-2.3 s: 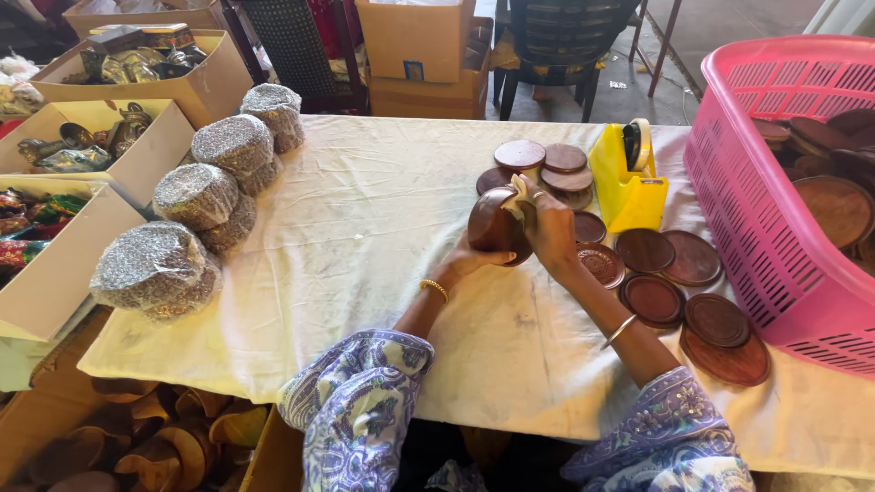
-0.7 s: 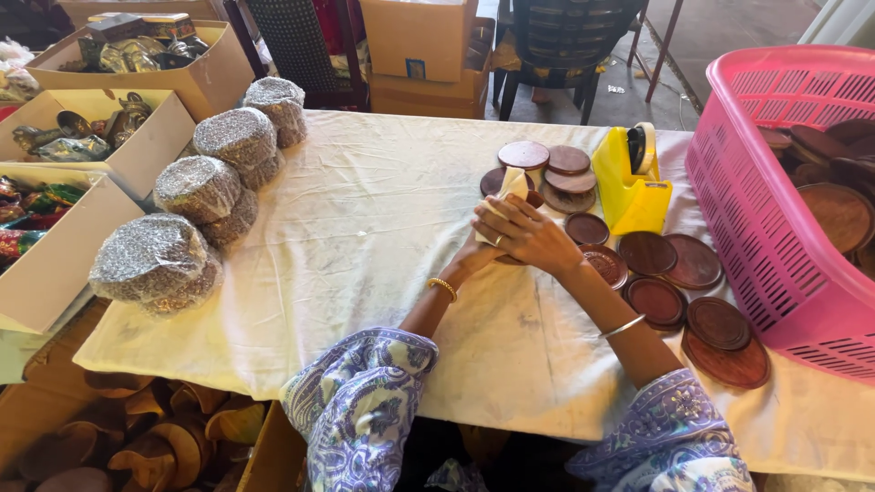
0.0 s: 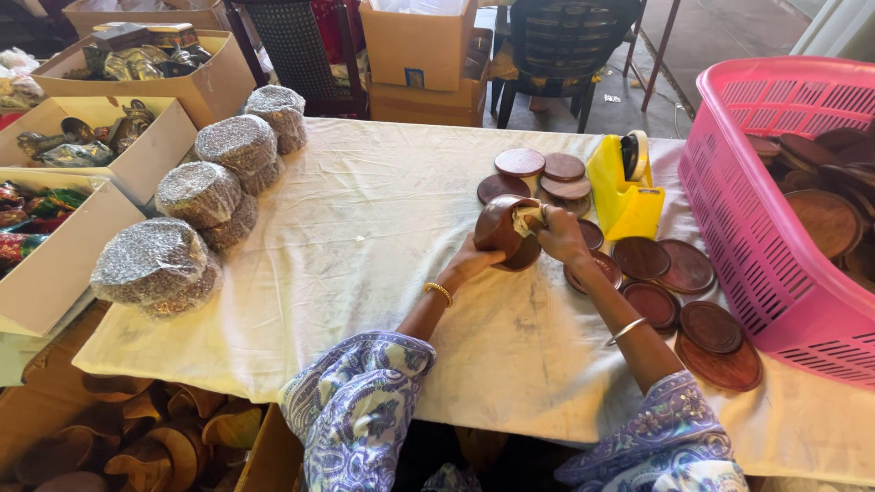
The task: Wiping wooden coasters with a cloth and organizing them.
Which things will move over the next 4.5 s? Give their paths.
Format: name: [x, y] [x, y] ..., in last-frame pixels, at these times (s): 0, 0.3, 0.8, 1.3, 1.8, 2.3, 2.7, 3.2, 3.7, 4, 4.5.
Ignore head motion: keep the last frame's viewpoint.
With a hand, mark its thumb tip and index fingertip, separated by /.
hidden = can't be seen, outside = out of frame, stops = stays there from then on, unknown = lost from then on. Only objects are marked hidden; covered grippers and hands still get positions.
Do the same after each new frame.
dark wooden coaster holder: [507, 231] [506, 234] [509, 222] [508, 229] [503, 239] [506, 236] [504, 225] [504, 207] [496, 199] [497, 215] [498, 226]
small cream wiping cloth: [526, 220] [513, 201] [485, 208] [531, 205] [513, 198] [513, 207] [541, 210] [539, 209] [537, 204] [553, 186] [516, 196]
left hand: [505, 255]/[508, 237] [505, 253]/[508, 236] [493, 239]/[495, 224] [504, 249]/[506, 240] [503, 246]/[506, 239] [506, 246]/[506, 242] [506, 239]/[503, 221] [492, 209]/[456, 184] [506, 239]/[505, 220] [517, 239]/[500, 213] [513, 253]/[507, 221]
right hand: [526, 218]/[535, 214] [528, 209]/[513, 183] [493, 256]/[471, 241] [533, 213]/[531, 197] [508, 225]/[488, 199] [521, 216]/[494, 191] [538, 210]/[543, 208] [529, 207]/[530, 215] [536, 193]/[555, 186] [570, 166]/[578, 155] [526, 195]/[521, 177]

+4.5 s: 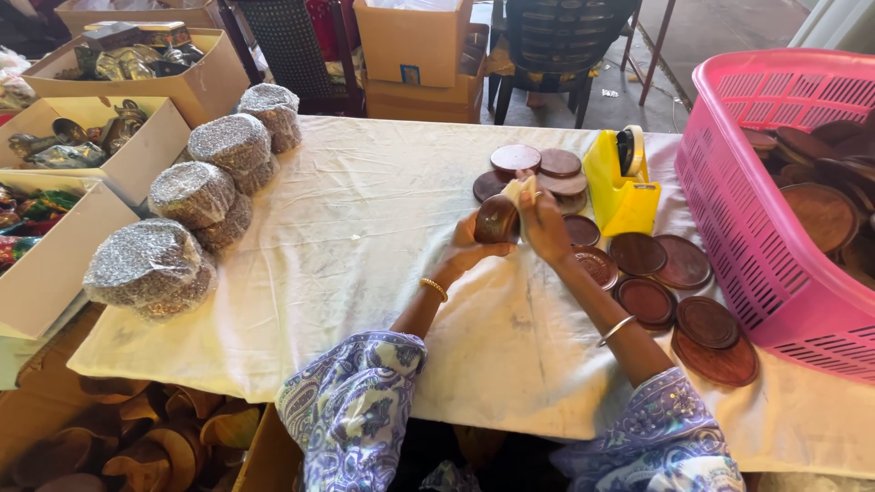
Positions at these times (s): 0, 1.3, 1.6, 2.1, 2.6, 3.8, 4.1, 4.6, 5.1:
dark wooden coaster holder: [498, 223] [515, 230] [499, 219] [501, 221] [504, 234] [499, 233] [505, 212] [499, 232] [495, 228]
small cream wiping cloth: [515, 193] [543, 203] [485, 213] [521, 203] [507, 197] [506, 207] [534, 198] [508, 205] [488, 217]
left hand: [512, 250]/[507, 218] [493, 213]/[515, 217] [469, 209]/[491, 210] [475, 207]/[499, 205] [493, 214]/[510, 210] [476, 204]/[502, 208] [459, 201]/[487, 194] [478, 213]/[492, 216] [477, 216]/[493, 209]
right hand: [525, 192]/[520, 174] [548, 204]/[553, 193] [485, 232]/[479, 201] [528, 213]/[529, 193] [514, 207]/[506, 186] [499, 226]/[491, 198] [542, 197]/[530, 183] [503, 223]/[499, 188] [472, 243]/[458, 215]

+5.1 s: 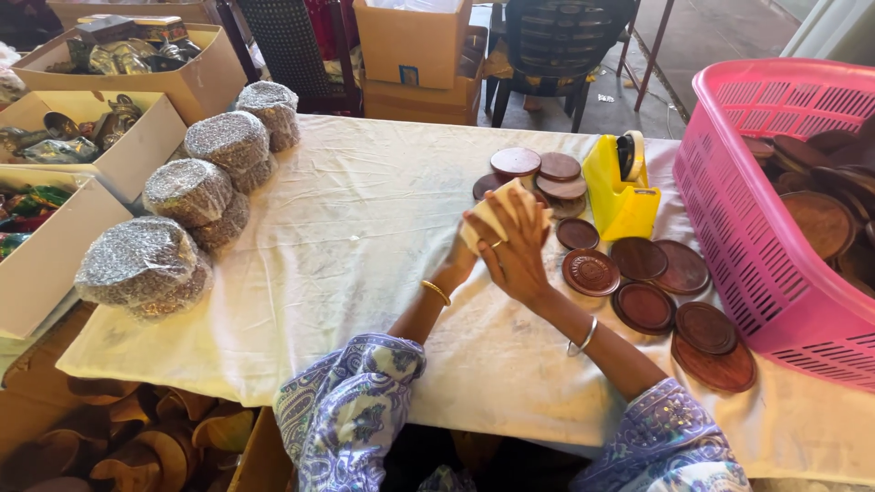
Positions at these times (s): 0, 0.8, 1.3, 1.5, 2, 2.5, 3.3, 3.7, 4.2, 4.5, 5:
dark wooden coaster holder: [499, 227] [516, 211] [505, 230] [508, 238] [504, 228] [512, 237] [528, 238] [523, 250] [534, 244] stops
small cream wiping cloth: [495, 215] [522, 250] [517, 195] [510, 213] [520, 204] [530, 195] [547, 208] [515, 239] [552, 218] [544, 220] [502, 240]
left hand: [481, 214]/[497, 207] [492, 208]/[511, 199] [502, 214]/[504, 225] [499, 210]/[506, 232] [452, 193]/[491, 200] [526, 252]/[486, 186] [525, 267]/[503, 265] [522, 267]/[512, 258] [519, 269]/[504, 270] [521, 269]/[502, 268] [519, 266]/[517, 250]
right hand: [479, 240]/[465, 212] [548, 209]/[520, 203] [529, 211]/[541, 179] [533, 203]/[511, 195] [548, 202]/[522, 198] [539, 197]/[538, 185] [552, 203]/[538, 205] [504, 231]/[507, 215] [542, 208]/[537, 217] [553, 203]/[540, 211] [489, 233]/[502, 222]

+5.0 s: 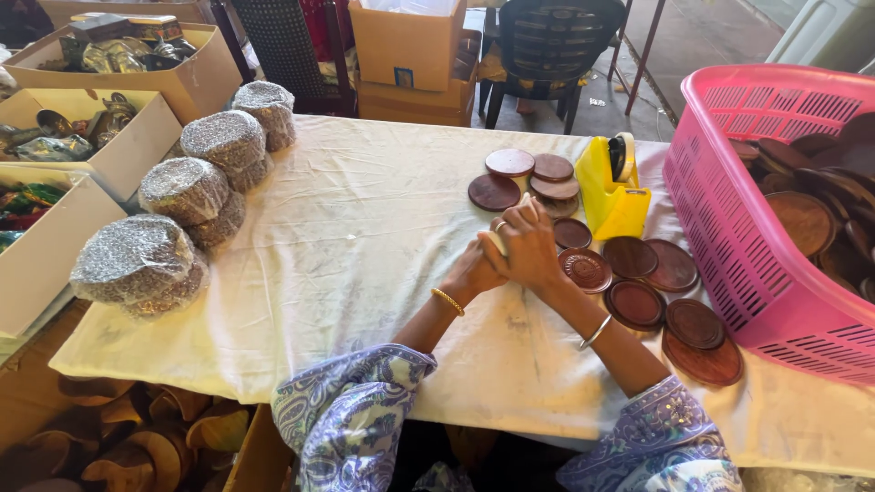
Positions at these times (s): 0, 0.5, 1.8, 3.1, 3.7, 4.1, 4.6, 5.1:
small cream wiping cloth: [495, 242] [539, 216] [547, 230] [519, 225] [501, 247] [547, 231] [502, 264] [516, 230]
left hand: [511, 268]/[510, 252] [503, 270]/[493, 268] [521, 271]/[510, 249] [525, 266]/[495, 242] [519, 270]/[502, 237] [518, 271]/[485, 255] [518, 281]/[505, 249] [518, 273]/[490, 252]
right hand: [482, 235]/[494, 224] [540, 204]/[531, 213] [550, 209]/[530, 210] [519, 202]/[534, 205] [493, 219]/[505, 221] [551, 206]/[532, 204] [498, 237]/[513, 231] [498, 215]/[506, 213]

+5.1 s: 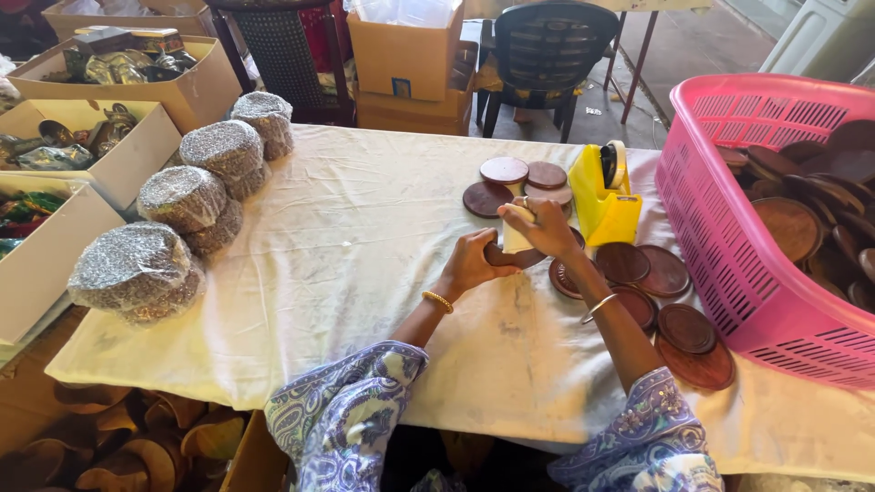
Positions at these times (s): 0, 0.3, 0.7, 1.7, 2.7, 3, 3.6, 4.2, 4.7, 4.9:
dark wooden coaster holder: [515, 250] [511, 242] [489, 227] [487, 241] [494, 235] [495, 235] [501, 234] [494, 234] [478, 224] [477, 225]
small cream wiping cloth: [517, 230] [539, 226] [514, 235] [494, 231] [496, 251] [495, 236] [506, 219] [511, 251] [534, 209] [527, 207]
left hand: [519, 271]/[492, 251] [518, 268]/[485, 251] [500, 244]/[468, 209] [480, 230]/[472, 205] [485, 239]/[476, 203] [488, 239]/[478, 203] [493, 245]/[487, 203] [492, 242]/[473, 204] [470, 222]/[440, 204] [471, 222]/[443, 204]
right hand: [500, 214]/[507, 213] [535, 205]/[525, 211] [527, 206]/[517, 225] [498, 256]/[486, 229] [491, 243]/[488, 223] [508, 249]/[504, 248] [503, 251]/[502, 244] [516, 239]/[520, 246] [563, 193]/[544, 194] [560, 194]/[532, 200]

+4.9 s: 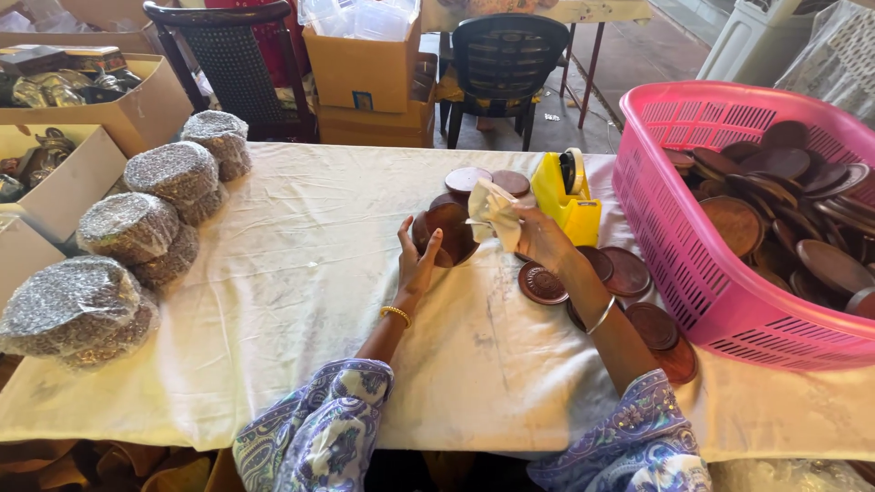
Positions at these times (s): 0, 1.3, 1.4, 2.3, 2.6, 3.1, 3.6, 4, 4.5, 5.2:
dark wooden coaster holder: [446, 234] [444, 236] [444, 236] [459, 238] stops
small cream wiping cloth: [494, 213] [488, 239] [488, 238] [481, 234] [476, 260] [472, 261] [458, 269] [500, 227] [491, 208] [482, 245]
left hand: [439, 231]/[410, 214] [438, 232]/[413, 218] [438, 233]/[414, 218] [461, 249]/[439, 209] [469, 257]/[432, 209] [463, 252]/[441, 210] [445, 243]/[432, 216] stops
right hand: [525, 200]/[498, 207] [499, 237]/[487, 225] [500, 236]/[485, 226] [489, 256]/[476, 240] [469, 264]/[475, 262] [481, 270]/[466, 261] [457, 274]/[448, 261] [485, 263]/[479, 250] [500, 241]/[487, 216] [476, 278]/[461, 261]

